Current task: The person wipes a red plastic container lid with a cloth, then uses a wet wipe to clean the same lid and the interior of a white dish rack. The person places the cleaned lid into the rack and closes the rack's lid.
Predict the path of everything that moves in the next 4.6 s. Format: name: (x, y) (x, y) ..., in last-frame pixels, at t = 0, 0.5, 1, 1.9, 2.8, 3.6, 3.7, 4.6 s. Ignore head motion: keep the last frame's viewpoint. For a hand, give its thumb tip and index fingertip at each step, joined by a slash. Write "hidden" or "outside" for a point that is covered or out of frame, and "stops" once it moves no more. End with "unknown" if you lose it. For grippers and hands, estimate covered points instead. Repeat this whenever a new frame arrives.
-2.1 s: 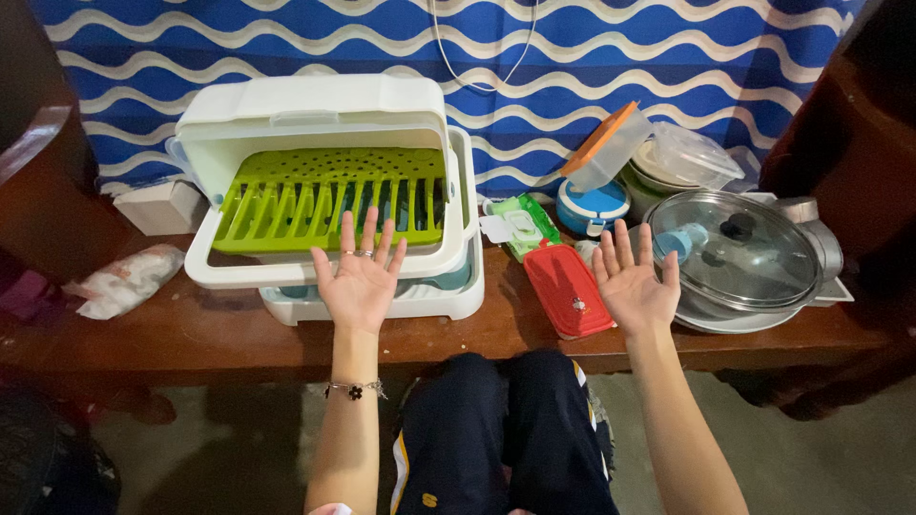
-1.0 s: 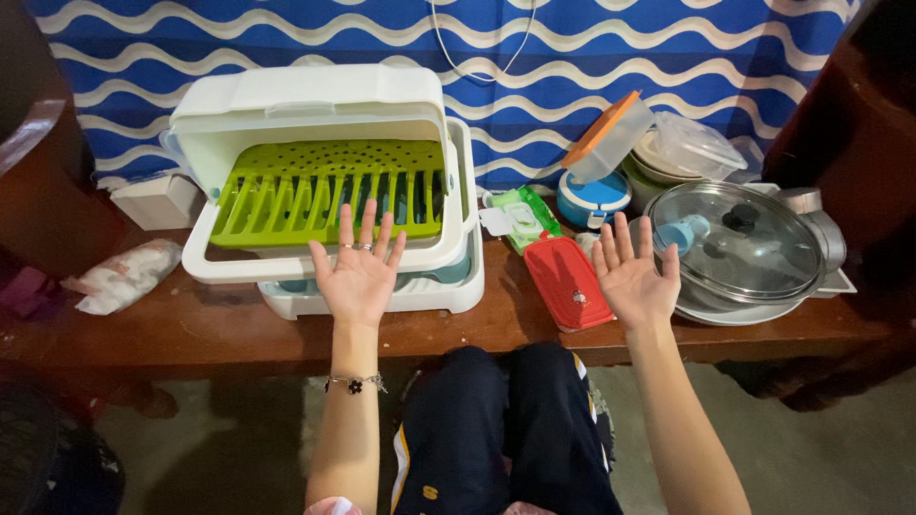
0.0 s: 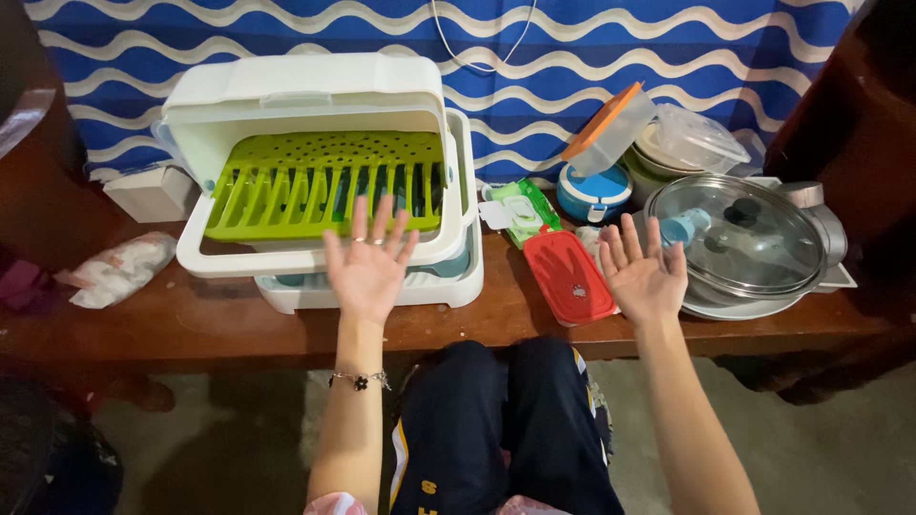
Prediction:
plastic container with red lid: (570, 278) (562, 275) (538, 283) (535, 280) (533, 279) (541, 235) (541, 237) (542, 288)
white patterned cloth: (591, 242) (591, 242) (599, 223) (589, 235) (557, 232) (580, 169) (582, 176) (603, 271)
left hand: (321, 228)/(362, 194) (550, 293)/(547, 268) (528, 316)/(525, 285) (495, 304)/(526, 279) (499, 284)/(485, 270) (484, 231)/(495, 222) (484, 230)/(492, 219) (484, 272)/(489, 261)
right hand: (678, 240)/(652, 217) (593, 288)/(594, 272) (588, 291)/(591, 269) (596, 292)/(609, 285) (579, 320)/(568, 282) (571, 279)/(575, 251) (572, 284)/(574, 245) (568, 352)/(559, 317)

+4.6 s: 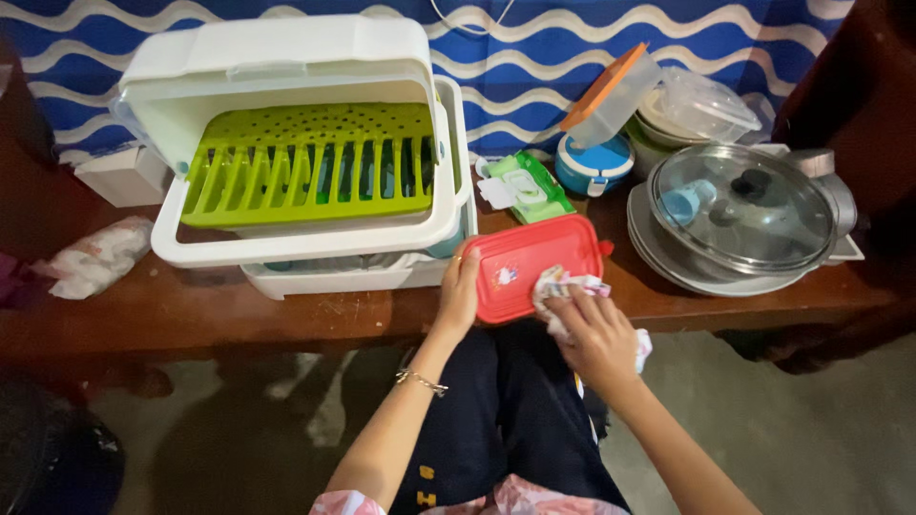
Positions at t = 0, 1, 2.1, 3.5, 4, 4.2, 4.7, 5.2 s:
plastic container with red lid: (534, 267) (512, 301) stops
white patterned cloth: (575, 300) (509, 344) (521, 340) (562, 327) (526, 322) (523, 332) (523, 319) (527, 335)
left hand: (473, 252)/(479, 240) (448, 277)/(462, 272) (448, 279)/(453, 271) (451, 280)/(464, 272) (439, 276)/(455, 272) stops
right hand: (560, 334)/(551, 299) (485, 379)/(470, 338) (489, 350)/(487, 306) (518, 305)/(521, 268) (465, 325)/(451, 281) (485, 352)/(460, 317) (468, 313)/(453, 276) (473, 339)/(461, 304)

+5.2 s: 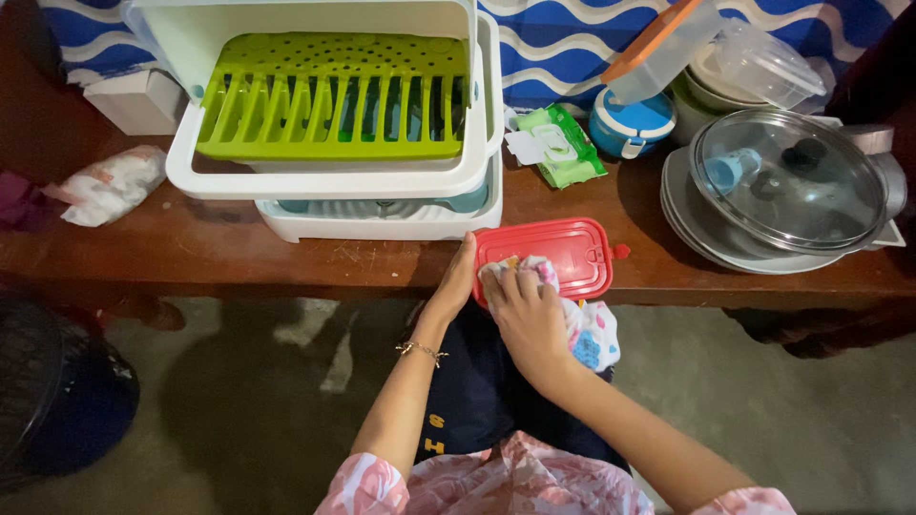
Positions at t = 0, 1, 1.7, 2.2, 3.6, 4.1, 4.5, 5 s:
white patterned cloth: (561, 306) (563, 292) (577, 284) (583, 290) (558, 285) (625, 281) (590, 285) (623, 273)
right hand: (503, 306)/(493, 268) (503, 280)/(489, 248) (509, 274)/(497, 246) (509, 273)/(503, 244) (510, 284)/(494, 255) (592, 266)/(576, 228) (549, 296)/(548, 257) (580, 250)/(579, 234)

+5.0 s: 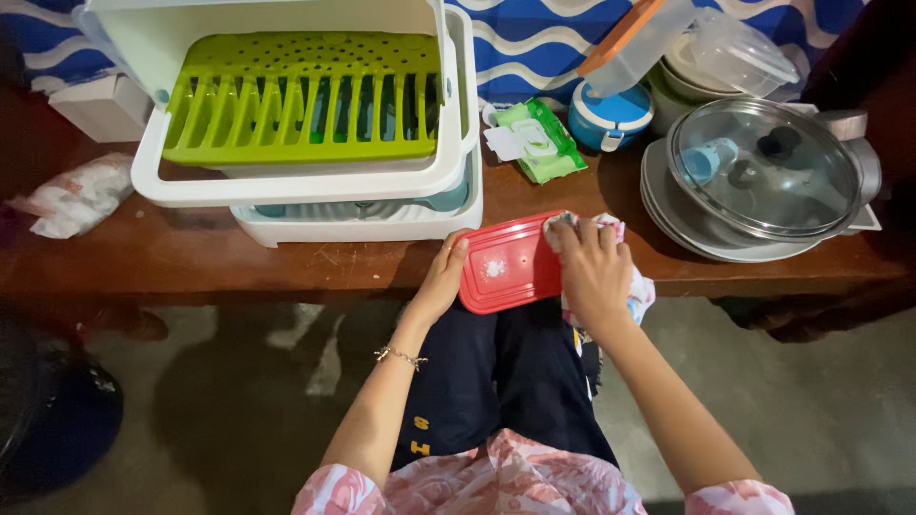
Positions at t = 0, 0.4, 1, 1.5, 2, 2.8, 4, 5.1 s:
white patterned cloth: (604, 266) (530, 288) (534, 260) (582, 258) (568, 261) (557, 295) (565, 315) (520, 297)
left hand: (463, 241)/(473, 233) (463, 243)/(475, 235) (493, 284)/(495, 236) (496, 280)/(492, 242) (493, 284)/(491, 248) (492, 279)/(488, 248) (469, 255)/(470, 235) (449, 244)/(464, 238)
right hand: (561, 244)/(560, 228) (488, 270)/(484, 246) (507, 286)/(484, 240) (559, 265)/(545, 221) (548, 262)/(535, 220) (535, 283)/(520, 238) (528, 299)/(516, 264) (499, 311)/(473, 273)

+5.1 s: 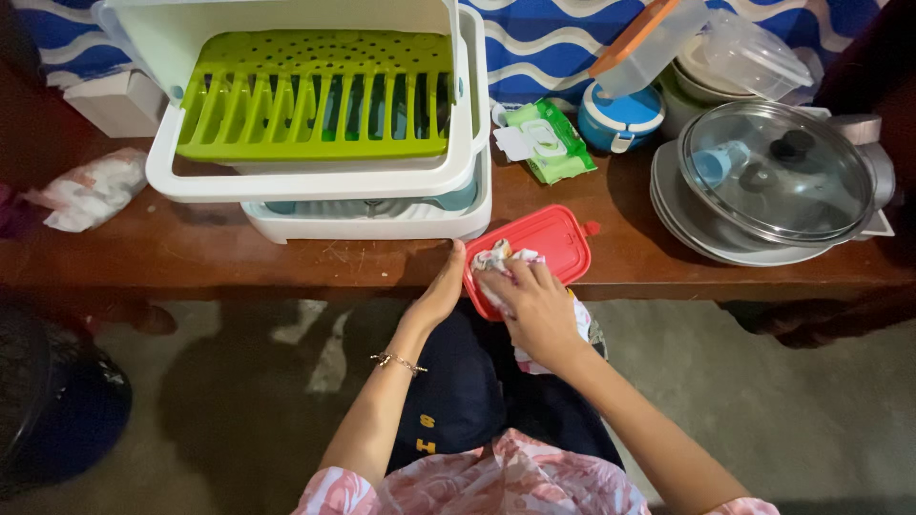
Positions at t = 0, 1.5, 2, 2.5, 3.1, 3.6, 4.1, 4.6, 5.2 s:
white patterned cloth: (527, 296) (597, 302) (548, 294) (587, 266) (597, 287) (585, 281) (586, 292) (606, 279) (585, 296)
left hand: (456, 243)/(471, 237) (486, 255)/(486, 239) (480, 248)/(481, 237) (483, 253)/(483, 234) (486, 255)/(486, 239) stops
right hand: (505, 310)/(480, 272) (580, 312)/(559, 265) (521, 320)/(489, 277) (567, 257)/(548, 219) (567, 255)/(564, 220) (567, 247)/(565, 218) (552, 267)/(536, 232) (578, 251)/(560, 221) (558, 267)/(535, 234)

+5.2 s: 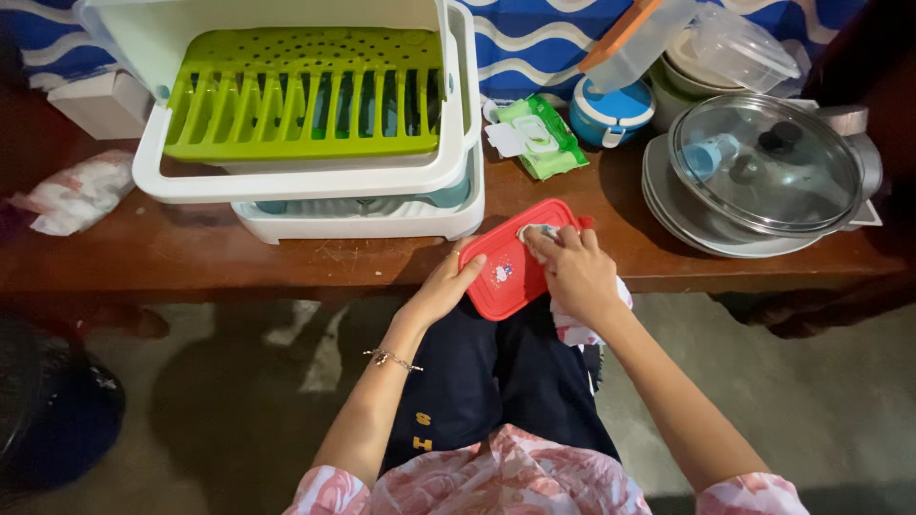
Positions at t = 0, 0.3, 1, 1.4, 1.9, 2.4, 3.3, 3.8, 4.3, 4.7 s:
plastic container with red lid: (520, 259) (519, 259) (519, 258) (514, 255) (520, 255) (516, 255) (527, 255) (531, 264) (543, 259) (555, 260)
white patterned cloth: (578, 292) (605, 273) (607, 292) (592, 327) (581, 324) (599, 320) (609, 274) (587, 276) (588, 299) (547, 297)
left hand: (480, 257)/(483, 239) (481, 256)/(483, 237) (479, 256)/(478, 239) (472, 248)/(473, 237) (477, 251)/(479, 243) (473, 247)/(473, 230) (470, 229)/(484, 244) (490, 245)/(487, 231) (526, 286)/(496, 227) (517, 283)/(499, 235)
right hand: (551, 264)/(528, 230) (578, 251)/(555, 217) (583, 271)/(569, 236) (555, 305)/(538, 276) (551, 312)/(526, 290) (551, 309)/(534, 277) (567, 269)/(563, 242) (559, 259)/(557, 230) (580, 274)/(583, 239) (528, 308)/(510, 263)

